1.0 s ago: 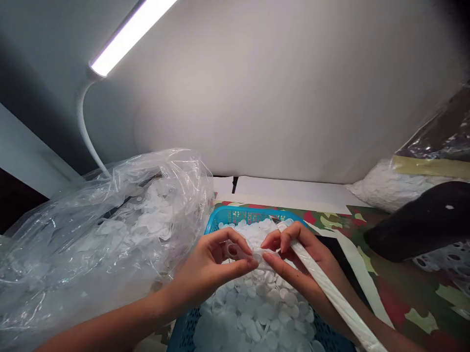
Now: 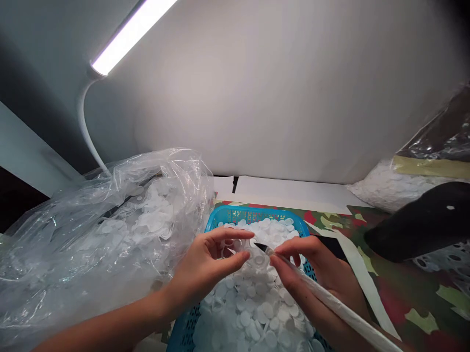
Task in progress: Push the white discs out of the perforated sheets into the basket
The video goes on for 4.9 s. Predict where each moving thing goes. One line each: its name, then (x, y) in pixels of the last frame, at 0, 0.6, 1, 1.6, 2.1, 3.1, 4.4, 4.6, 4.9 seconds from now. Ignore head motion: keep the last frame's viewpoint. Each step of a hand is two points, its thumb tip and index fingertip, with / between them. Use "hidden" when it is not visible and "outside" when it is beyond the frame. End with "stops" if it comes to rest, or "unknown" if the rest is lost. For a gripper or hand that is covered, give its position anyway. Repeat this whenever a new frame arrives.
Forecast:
craft knife with white wrapped handle: (327, 298) (317, 299) (324, 301) (343, 297) (317, 314) hidden (351, 282) (355, 285) (358, 297)
left hand: (250, 252)/(253, 239) (249, 254)/(254, 238) (249, 257)/(258, 243) (255, 255)/(262, 245) (258, 265)/(261, 248) (246, 239)/(247, 228) (255, 262)/(246, 247) stops
right hand: (279, 260)/(280, 260) (267, 269)/(261, 270) (266, 264)/(265, 269) (262, 263)/(266, 267) (268, 282)/(264, 290) (257, 332)/(253, 345) (269, 249)/(274, 275) (279, 243)/(280, 277) (276, 248)/(263, 270)

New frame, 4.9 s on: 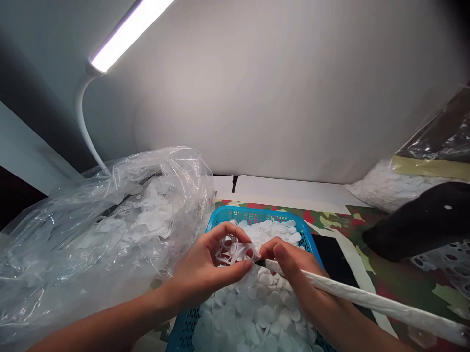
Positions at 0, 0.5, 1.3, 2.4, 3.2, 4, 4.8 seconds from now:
craft knife with white wrapped handle: (356, 295) (353, 310) (358, 284) (321, 317) (333, 307) (353, 293) (338, 280)
white perforated sheet: (239, 252) (239, 257) (244, 254) (234, 253) (234, 254) (239, 254) (252, 242)
left hand: (255, 263)/(246, 247) (257, 269)/(251, 253) (257, 264)/(251, 249) (257, 261)/(240, 245) (255, 264)/(244, 247) (252, 253)/(241, 246) (236, 244)/(233, 229)
right hand: (275, 247)/(262, 269) (268, 257)/(272, 287) (272, 247)/(279, 270) (264, 286)/(264, 294) (263, 275)/(266, 281) (272, 259)/(282, 269) (282, 244)/(302, 250)

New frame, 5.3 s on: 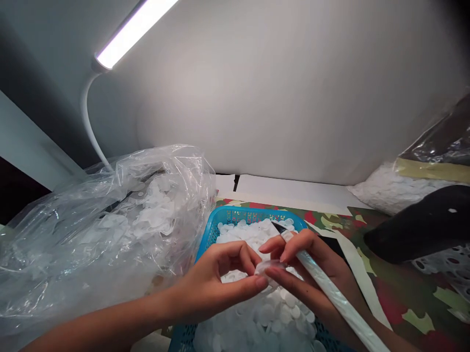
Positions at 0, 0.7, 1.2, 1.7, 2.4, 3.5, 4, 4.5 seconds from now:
craft knife with white wrapped handle: (329, 289) (368, 295) (328, 308) (320, 312) (327, 310) (341, 300) (334, 311) (333, 315)
white perforated sheet: (264, 268) (241, 255) (242, 261) (243, 268) (245, 266) (240, 258) (238, 262) (240, 267)
left hand: (270, 282)/(250, 284) (258, 260)/(261, 256) (262, 269)/(267, 254) (263, 275)/(273, 259) (265, 278)/(271, 256) (258, 263)/(264, 247) (259, 269)/(268, 252) (258, 276)/(271, 257)
right hand: (275, 270)/(288, 269) (317, 242)/(289, 261) (287, 270)/(298, 292) (279, 271)/(289, 294) (287, 268)/(302, 296) (273, 269)/(279, 282) (281, 309)/(276, 281) (280, 282)/(276, 290)

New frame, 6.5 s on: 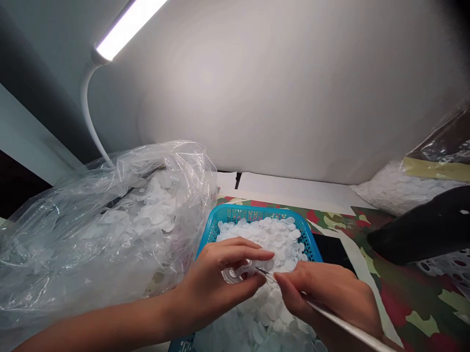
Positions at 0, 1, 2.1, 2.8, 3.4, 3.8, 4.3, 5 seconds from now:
craft knife with white wrapped handle: hidden (321, 316) (262, 273) (351, 310) (354, 322) (343, 317) (395, 265) (329, 244)
white perforated sheet: (244, 270) (244, 268) (250, 268) (246, 290) (248, 284) (251, 281) (252, 276) (261, 267)
left hand: (263, 279)/(278, 260) (259, 275)/(275, 256) (265, 281)/(275, 259) (264, 306)/(271, 248) (270, 298)/(270, 246) (270, 299)/(269, 246) (268, 292)/(266, 243) (266, 267)/(262, 246)

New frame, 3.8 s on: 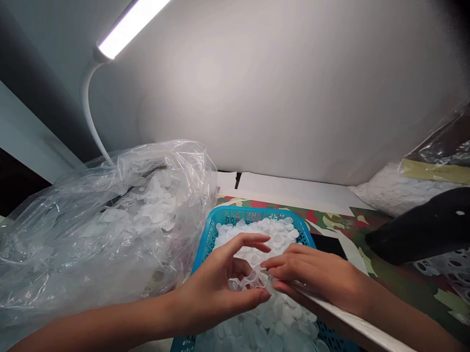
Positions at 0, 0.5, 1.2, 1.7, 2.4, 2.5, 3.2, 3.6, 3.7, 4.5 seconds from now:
craft knife with white wrapped handle: (342, 315) (392, 263) (328, 243) (335, 237) (358, 288) (357, 293) (342, 306) (340, 309) (339, 310) (330, 310)
white perforated sheet: (251, 280) (252, 274) (261, 266) (257, 264) (246, 258) (245, 257) (243, 260) (243, 261) (242, 261) (243, 266)
left hand: (270, 297)/(269, 245) (267, 290)/(265, 242) (265, 265)/(262, 245) (265, 268)/(277, 267) (262, 266)/(261, 253) (262, 265)/(258, 256) (264, 270)/(267, 251) (265, 270)/(271, 252) (265, 271)/(271, 252) (266, 276)/(274, 256)
right hand: (284, 280)/(276, 288) (321, 243)/(311, 242) (284, 269)/(279, 279) (287, 258)/(288, 271) (288, 272)/(281, 273) (286, 279)/(277, 275) (301, 269)/(276, 276) (295, 278)/(273, 273) (294, 279)/(272, 276) (288, 283)/(271, 281)

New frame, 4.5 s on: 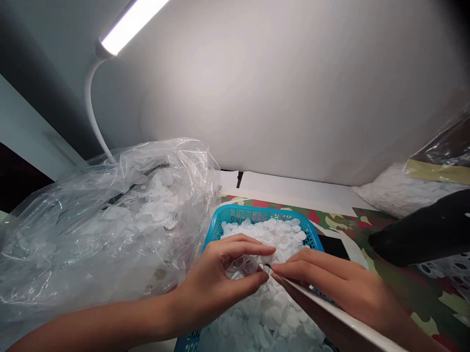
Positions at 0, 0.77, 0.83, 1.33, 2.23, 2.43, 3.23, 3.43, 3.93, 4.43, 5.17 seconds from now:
craft knife with white wrapped handle: (336, 312) (337, 307) (330, 307) (323, 329) (399, 289) (406, 231) (345, 274) (407, 258) (418, 247) hidden hidden
white perforated sheet: (247, 266) (246, 266) (246, 266) (248, 267) (245, 268) (248, 266) (258, 262) (270, 265) (279, 292) (364, 331) outside
left hand: (269, 276)/(278, 256) (269, 277)/(280, 255) (269, 277)/(279, 255) (271, 279)/(279, 253) (262, 280)/(267, 236) (265, 278)/(267, 239) (259, 265)/(261, 244) (258, 251)/(260, 236) (276, 275)/(269, 273) (271, 273)/(264, 247) (229, 233)/(239, 218)
right hand: (293, 283)/(275, 282) (290, 279)/(273, 284) (290, 279)/(272, 281) (293, 284)/(275, 283) (333, 242)/(323, 236) (347, 224)/(346, 221) (289, 299)/(291, 303) (309, 281)/(305, 283) (349, 266)/(352, 272) unknown

